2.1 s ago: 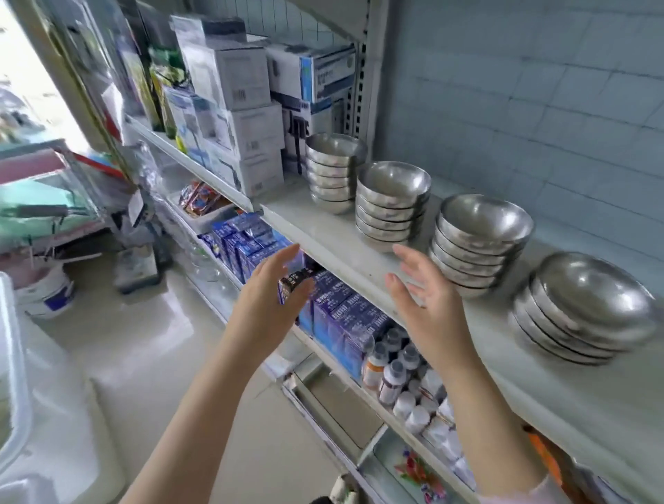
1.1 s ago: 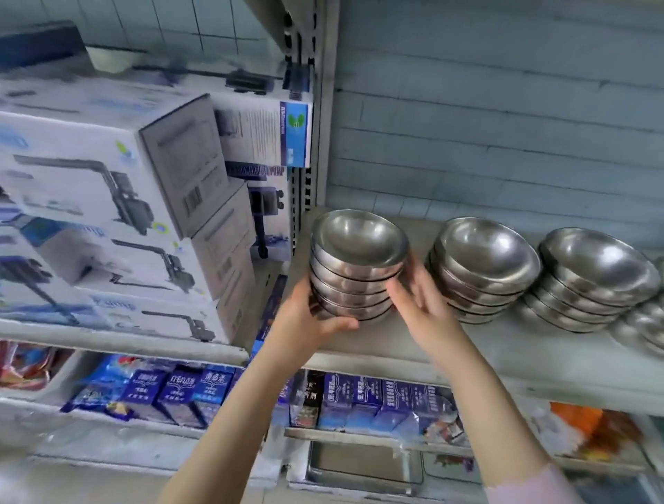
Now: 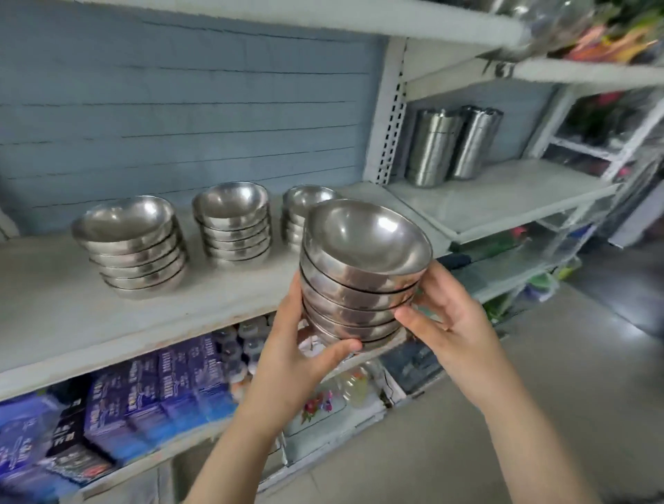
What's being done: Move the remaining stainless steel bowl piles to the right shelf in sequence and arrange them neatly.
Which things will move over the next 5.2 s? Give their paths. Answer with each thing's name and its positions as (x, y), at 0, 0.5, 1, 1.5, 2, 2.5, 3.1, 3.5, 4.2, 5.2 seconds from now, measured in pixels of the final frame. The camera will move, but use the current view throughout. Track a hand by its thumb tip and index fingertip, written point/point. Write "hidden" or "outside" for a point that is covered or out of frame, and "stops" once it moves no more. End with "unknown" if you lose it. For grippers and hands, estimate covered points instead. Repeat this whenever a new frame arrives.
stack of shallow steel bowls: (362, 272) (523, 206) (560, 172) (569, 154) (529, 151) (511, 144) (511, 144) (510, 145) stops
left hand: (369, 344)/(324, 269) (512, 258)/(479, 208) (545, 208)/(531, 176) (562, 185)/(539, 167) (530, 175)/(511, 163) (510, 165)/(495, 155) (519, 160)/(483, 154) (516, 155)/(492, 151) (510, 153)/(486, 152) (508, 160)/(486, 154)
right hand: (395, 313)/(406, 248) (544, 234)/(554, 194) (571, 188)/(579, 171) (577, 170)/(585, 148) (537, 163)/(535, 146) (518, 153)/(516, 141) (522, 146)/(514, 139) (517, 150)/(508, 137) stops

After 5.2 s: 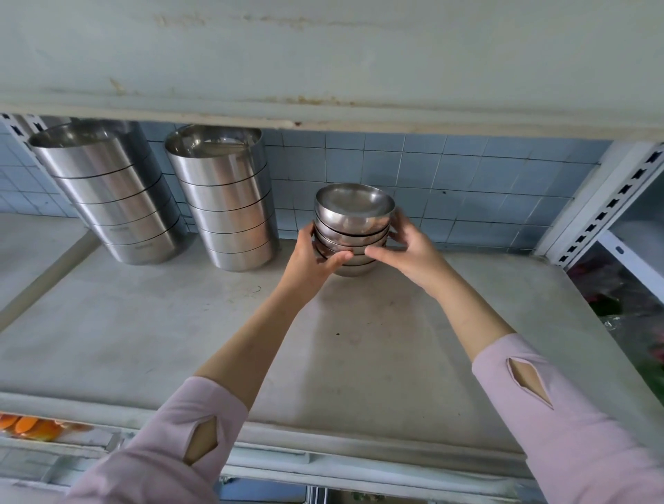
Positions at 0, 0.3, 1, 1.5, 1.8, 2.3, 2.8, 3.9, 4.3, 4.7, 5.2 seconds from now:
stack of shallow steel bowls: hidden hidden outside outside outside outside outside outside outside outside (37, 480)
left hand: (351, 256)/(321, 229) (350, 256)/(321, 230) (142, 368)/(141, 324) outside outside outside outside outside outside outside outside/(131, 397)
right hand: (364, 249)/(378, 211) (371, 225)/(392, 189) (238, 315)/(244, 279) outside outside outside outside outside outside outside outside/(121, 503)

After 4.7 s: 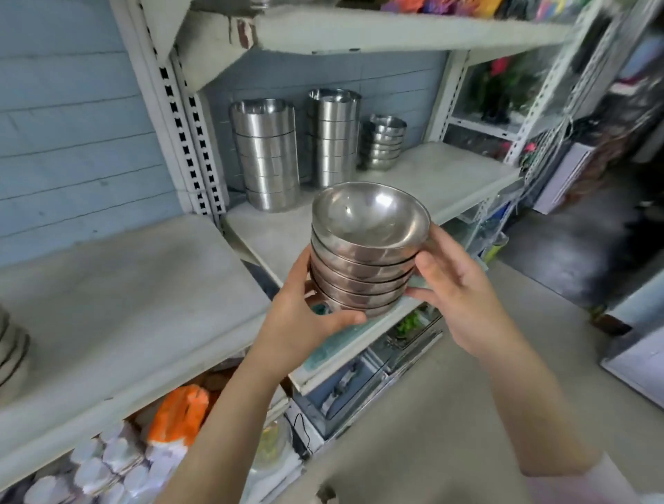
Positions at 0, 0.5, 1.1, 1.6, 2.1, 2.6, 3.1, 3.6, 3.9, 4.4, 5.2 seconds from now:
stack of shallow steel bowls: (365, 248) (471, 173) (458, 141) (436, 133) (417, 130) stops
stack of shallow steel bowls: (10, 353) (10, 353) (10, 353) (10, 353) (10, 353) (10, 353) (10, 353) (10, 353) (10, 353) (10, 353) outside
left hand: (370, 317)/(328, 245) (473, 216)/(439, 179) (465, 173)/(432, 153) (447, 157)/(418, 145) (428, 155)/(397, 146) (462, 152)/(444, 146) (497, 300)/(476, 296) (372, 463)/(327, 498) outside outside outside
right hand: (417, 256)/(415, 214) (498, 185)/(492, 163) (474, 153)/(470, 131) (449, 144)/(441, 125) (433, 142)/(419, 125) (456, 142)/(451, 135) (463, 218)/(434, 210) (314, 298)/(282, 282) (109, 326)/(62, 300) outside outside

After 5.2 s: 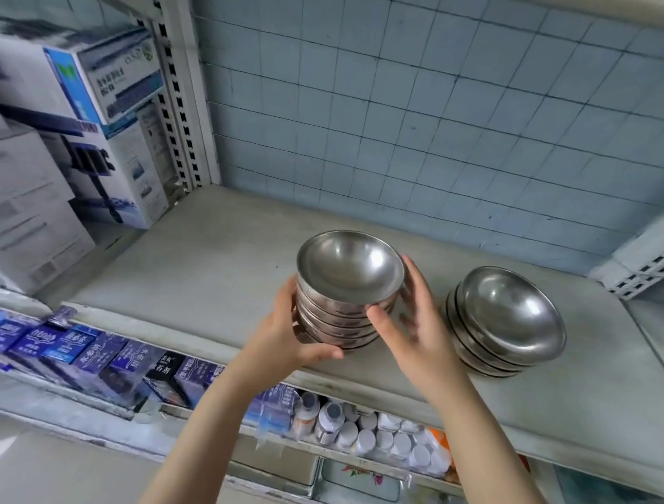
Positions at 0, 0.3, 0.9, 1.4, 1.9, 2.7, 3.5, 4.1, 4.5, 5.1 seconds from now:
stack of shallow steel bowls: (347, 288) (347, 291) (453, 345) outside outside outside outside outside outside outside
left hand: (347, 357)/(307, 282) (346, 358)/(312, 285) (457, 457)/(385, 320) outside outside outside outside outside outside outside
right hand: (367, 312)/(398, 252) (375, 311)/(392, 262) (548, 412)/(558, 296) unknown

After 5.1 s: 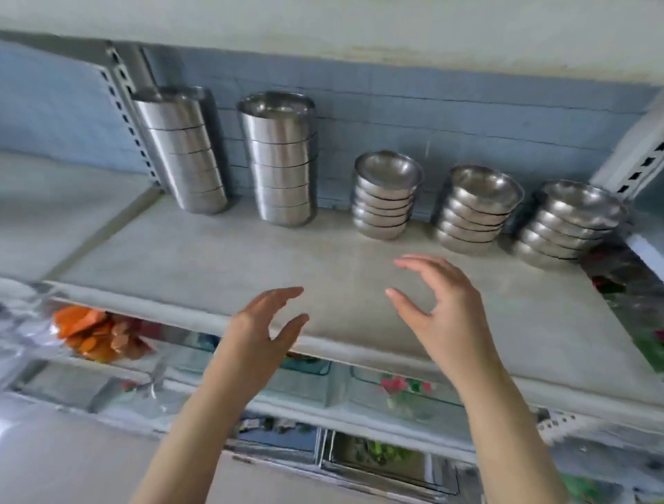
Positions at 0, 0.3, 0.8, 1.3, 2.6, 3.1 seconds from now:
left hand: (305, 320)/(307, 290) outside outside outside outside outside
right hand: (390, 291)/(395, 265) (106, 316)/(115, 270) outside outside outside outside

